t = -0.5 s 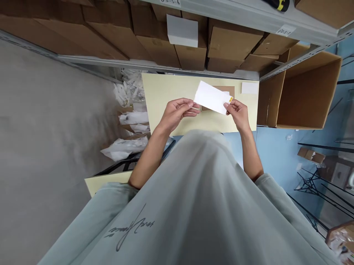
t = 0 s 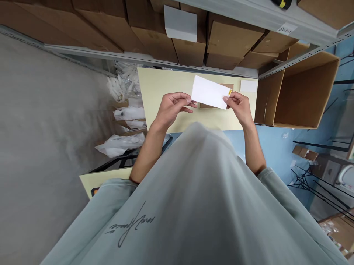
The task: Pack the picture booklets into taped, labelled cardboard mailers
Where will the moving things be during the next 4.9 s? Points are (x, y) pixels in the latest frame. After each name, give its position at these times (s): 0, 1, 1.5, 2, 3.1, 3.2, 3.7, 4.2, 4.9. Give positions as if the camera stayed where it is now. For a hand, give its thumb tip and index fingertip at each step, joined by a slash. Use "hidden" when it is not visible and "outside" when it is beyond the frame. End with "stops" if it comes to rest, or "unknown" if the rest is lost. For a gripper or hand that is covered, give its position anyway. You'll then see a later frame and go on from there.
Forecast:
white adhesive label: (211, 93) (218, 102) (207, 102) (208, 108) (218, 102) (219, 102) (221, 99) (218, 94) (216, 96)
left hand: (194, 99)/(190, 101) (220, 102)/(213, 103) (124, 93)/(127, 96) (103, 55)/(98, 51) (214, 102)/(207, 106) (214, 103)/(208, 106) (212, 100)/(208, 102) (213, 91)/(203, 97) (213, 95)/(204, 98)
right hand: (220, 95)/(228, 101) (216, 98)/(217, 103) (220, 100)/(222, 106) (218, 107)/(219, 111) (227, 100)/(227, 103) (226, 100)/(227, 103) (229, 99)/(232, 101) (227, 93)/(229, 95) (225, 96)/(226, 98)

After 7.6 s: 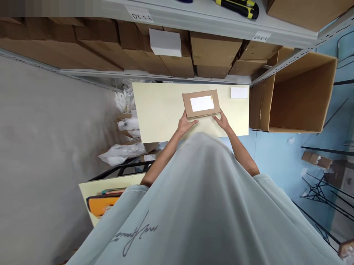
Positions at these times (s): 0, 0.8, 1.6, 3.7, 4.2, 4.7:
white adhesive label: (202, 104) hidden (261, 104) hidden hidden hidden
taped cardboard mailer: (201, 105) (191, 117) (258, 113) (267, 100) (266, 94) (264, 89)
left hand: (199, 119)/(189, 107) (180, 120)/(180, 117) (246, 111)/(241, 105) (269, 96)/(268, 95) (257, 91)/(255, 85) (259, 93)/(253, 91)

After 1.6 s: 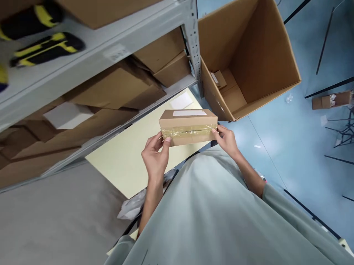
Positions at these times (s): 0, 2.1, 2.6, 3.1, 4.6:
white adhesive label: (189, 113) hidden hidden hidden (228, 70)
taped cardboard mailer: (189, 127) (233, 73) (230, 67) (227, 62) (233, 62)
taped cardboard mailer: (213, 79) (213, 79) (214, 74) (215, 69) (212, 71)
left hand: (170, 137)/(166, 130) (230, 71)/(229, 70) (217, 73)/(211, 68) (221, 74)/(214, 75) (221, 75)/(209, 73)
right hand: (213, 129)/(209, 129) (237, 79)/(236, 81) unknown

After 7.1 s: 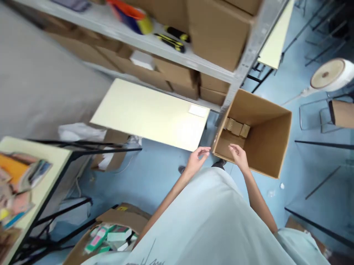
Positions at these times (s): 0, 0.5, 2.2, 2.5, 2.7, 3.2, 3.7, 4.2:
pink picture booklet: hidden outside outside outside outside outside (16, 95) outside
left hand: (208, 152)/(208, 152) (26, 203)/(38, 201) outside outside outside (6, 136)/(35, 138) (57, 105)/(77, 109) (41, 91)/(50, 92)
right hand: (228, 147)/(228, 146) (69, 181)/(87, 172) outside unknown

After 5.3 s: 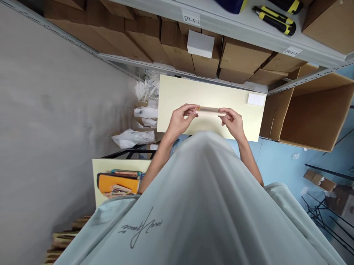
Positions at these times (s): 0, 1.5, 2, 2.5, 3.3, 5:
pink picture booklet: (209, 110) (215, 110) (203, 105) (195, 105) (171, 92) (172, 92)
left hand: (199, 111)/(198, 109) (215, 128)/(217, 119) (199, 99)/(203, 105) (199, 105)/(205, 109) (164, 97)/(164, 95) (125, 141)/(131, 141)
right hand: (218, 113)/(217, 111) (206, 109)/(201, 109) (200, 113)/(201, 104) (195, 118)/(193, 114) (177, 95)/(179, 95) (116, 135)/(124, 136)

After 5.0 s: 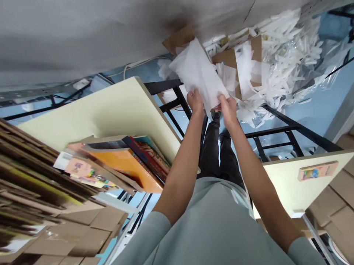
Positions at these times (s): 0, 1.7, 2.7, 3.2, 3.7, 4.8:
white foam wrapping sheet: (200, 75) (281, 200) (277, 192) (277, 190) (275, 189) (278, 196)
left hand: (197, 82)/(197, 87) (279, 192)/(280, 198) (278, 204)/(285, 183) (275, 200)/(279, 180) (272, 199)/(279, 180) (275, 204)/(281, 183)
right hand: (215, 88)/(215, 98) (286, 204)/(285, 207) (272, 198)/(276, 191) (274, 196)/(277, 189) (273, 194)/(271, 192) (284, 201)/(284, 195)

